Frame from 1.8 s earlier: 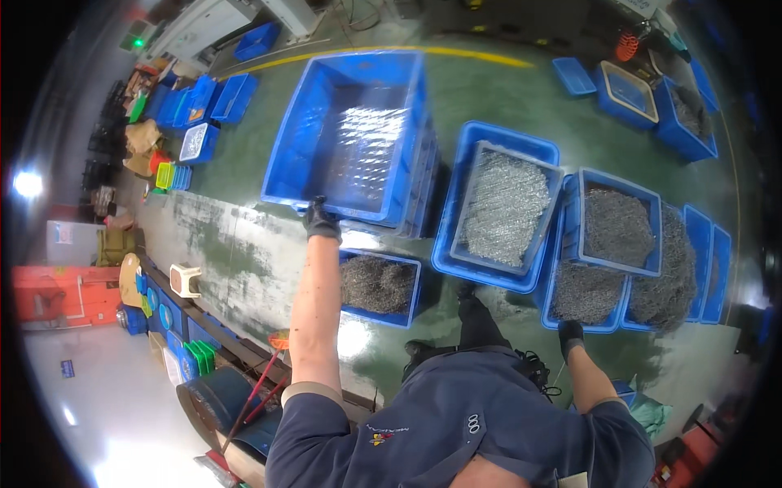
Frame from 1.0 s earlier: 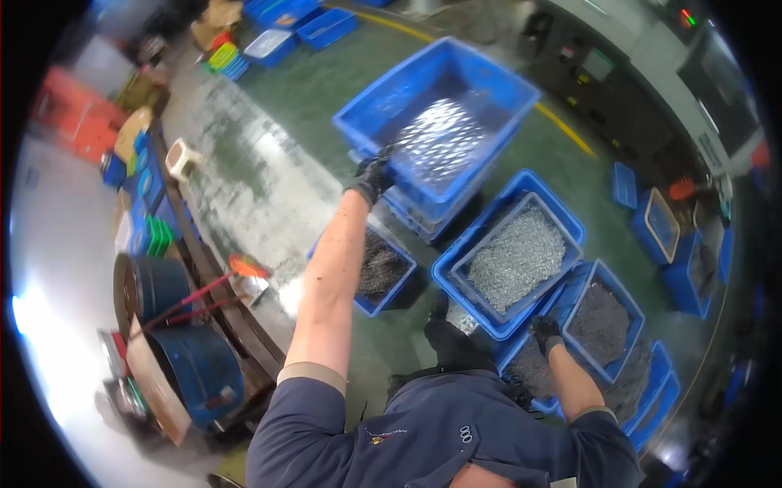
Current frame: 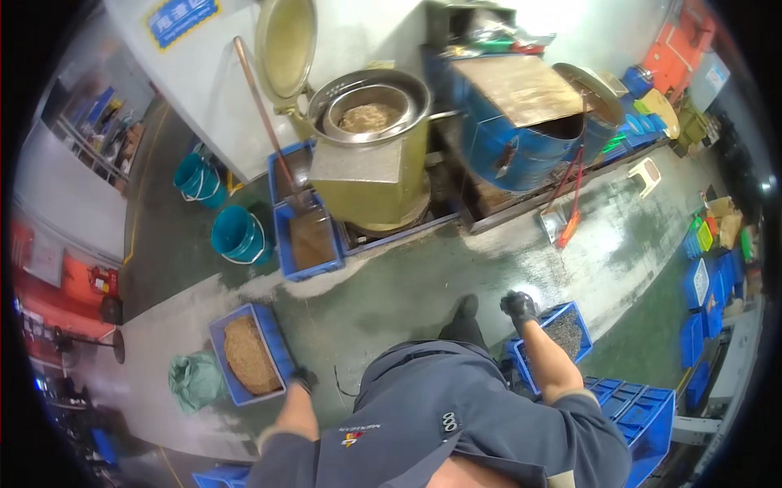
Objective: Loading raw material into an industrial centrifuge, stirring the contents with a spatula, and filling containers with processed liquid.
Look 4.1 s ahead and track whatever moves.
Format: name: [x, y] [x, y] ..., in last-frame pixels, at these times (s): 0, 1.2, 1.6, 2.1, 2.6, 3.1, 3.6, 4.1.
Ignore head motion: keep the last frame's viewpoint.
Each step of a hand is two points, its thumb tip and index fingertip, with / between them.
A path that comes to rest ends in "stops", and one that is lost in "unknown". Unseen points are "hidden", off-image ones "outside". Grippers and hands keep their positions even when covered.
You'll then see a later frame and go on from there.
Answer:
metal spatula with wooden handle: hidden hidden [465, 142] [373, 150] [386, 162] [420, 189] [406, 173] [391, 189]
left hand: [316, 381]/[316, 376] [377, 310]/[381, 310] [349, 278]/[350, 277] [344, 166]/[336, 154] [349, 182]/[341, 162] [368, 214]/[374, 200] [331, 229]/[337, 218] [314, 232]/[320, 223]
right hand: [506, 298]/[504, 303] [504, 165]/[497, 168] [483, 133]/[472, 141] [388, 153]/[386, 146] [400, 163]/[404, 160] [426, 199]/[427, 192] [406, 188]/[409, 176] [388, 208]/[394, 191]

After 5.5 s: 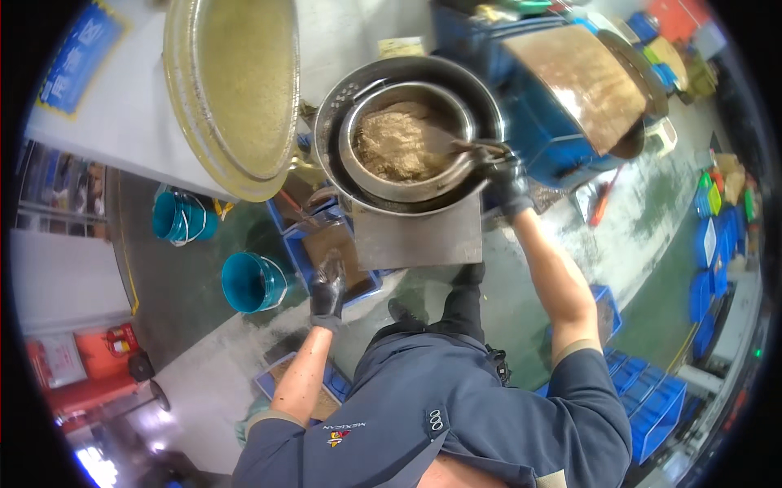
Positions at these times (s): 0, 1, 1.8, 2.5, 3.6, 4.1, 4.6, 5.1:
metal spatula with wooden handle: [457, 145] [419, 157] [435, 131] [429, 108] [460, 137] [429, 154] [411, 108] [423, 128]
left hand: [344, 264]/[342, 252] [353, 196]/[343, 199] [352, 193]/[344, 195] stops
right hand: [489, 154]/[486, 148] [415, 155]/[419, 155] [434, 128]/[431, 127] [419, 112]/[423, 114] [465, 133]/[455, 129] [435, 158]/[431, 157] [410, 103]/[411, 103] [441, 128]/[425, 127]

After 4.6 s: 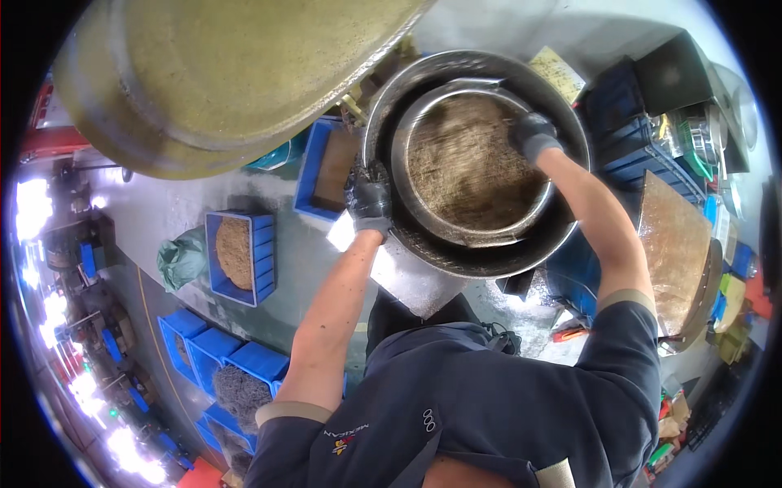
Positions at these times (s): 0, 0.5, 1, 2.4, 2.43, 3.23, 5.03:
metal spatula with wooden handle: [508, 129] [501, 156] [544, 188] [513, 240] [510, 245] [521, 210] [542, 197]
left hand: [380, 165]/[372, 158] [381, 163]/[374, 157] [380, 160]/[374, 156] [392, 156]/[373, 144] stops
right hand: [512, 126]/[514, 124] [515, 173]/[505, 156] [552, 195]/[553, 189] [535, 255]/[538, 242] [536, 255]/[535, 244] [522, 214]/[518, 207] [564, 198]/[566, 194]

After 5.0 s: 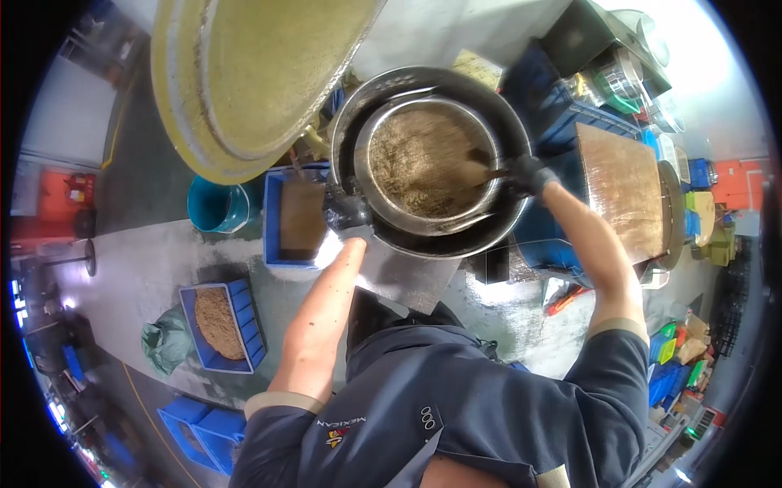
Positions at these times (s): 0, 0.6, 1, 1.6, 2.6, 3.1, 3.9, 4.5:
metal spatula with wooden handle: [491, 174] [499, 139] hidden hidden [507, 222] [484, 179] [533, 291] [550, 295]
left hand: [351, 178]/[338, 180] [351, 185]/[343, 192] [362, 181]/[346, 181] [352, 185]/[335, 183] [350, 180]/[335, 182] [349, 182]/[340, 187] [409, 203]/[423, 209] [445, 174]/[445, 171]
right hand: [510, 168]/[510, 165] [509, 144]/[513, 144] [378, 131]/[365, 122] [437, 127]/[431, 121] [521, 210]/[521, 219] [508, 199]/[502, 188] [538, 321]/[525, 314] [549, 319]/[548, 310]

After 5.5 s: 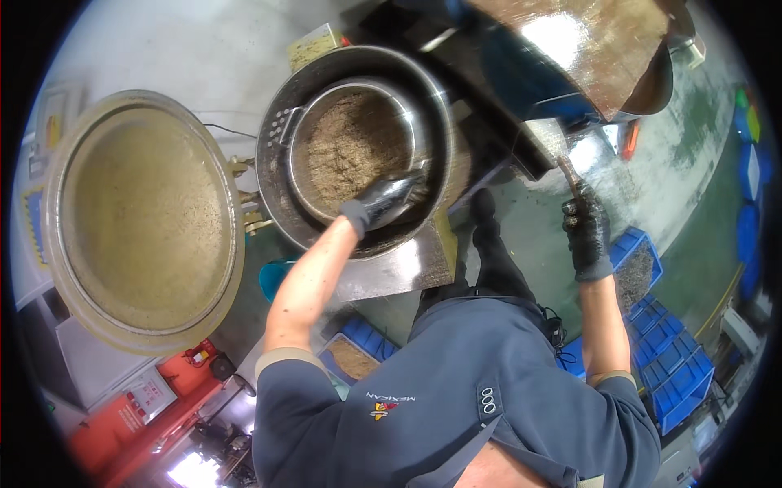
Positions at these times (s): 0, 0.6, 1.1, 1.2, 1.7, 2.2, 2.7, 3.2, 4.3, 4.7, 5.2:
metal spatula with wooden handle: [563, 162] [569, 168] [512, 128] [490, 123] [529, 145] [570, 130] [577, 141] [574, 141] hidden hidden hidden
steel inner pot with handles: [358, 150] [358, 150] [358, 150] [358, 150] [350, 165] [364, 157] [364, 155] [358, 158] [343, 169] stops
left hand: [414, 179]/[425, 180] [399, 80]/[415, 74] [303, 147]/[292, 149] [322, 134]/[315, 136] [292, 130]/[280, 121] [307, 118]/[297, 108] [303, 130]/[289, 116] [312, 170]/[299, 177] [312, 214]/[321, 194] [184, 363]/[184, 341] [54, 287]/[61, 277]
right hand: [583, 191]/[576, 184] [588, 195]/[581, 195] [543, 155]/[531, 148] [526, 153]/[515, 152] [568, 155]/[555, 153] [596, 130]/[589, 130] [590, 137]/[585, 137] [574, 192]/[568, 199] [607, 242]/[607, 234] [614, 237]/[610, 234] [595, 157]/[590, 176]

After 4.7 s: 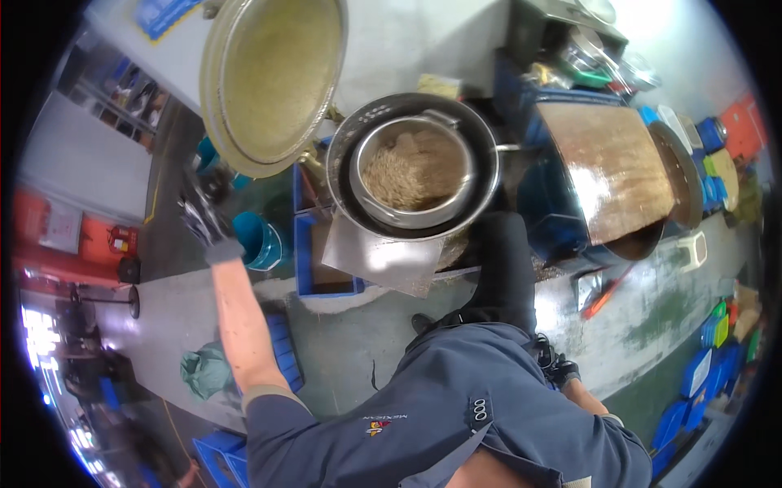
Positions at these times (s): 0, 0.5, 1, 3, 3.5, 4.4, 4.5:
round yellow-green centrifuge lid: [275, 76] [275, 76] [267, 98] [398, 162] stops
left hand: [194, 169]/[207, 159] [188, 2]/[193, 9] [202, 9]/[211, 15] [342, 381]/[342, 383] [428, 431]/[432, 431] [262, 367]/[267, 366] [252, 367]/[256, 366]
right hand: [550, 356]/[547, 355] [564, 287]/[553, 301] [555, 300]/[549, 312] [550, 300]/[550, 306] [504, 278]/[504, 275] [379, 339]/[392, 344] [380, 295]/[385, 311]

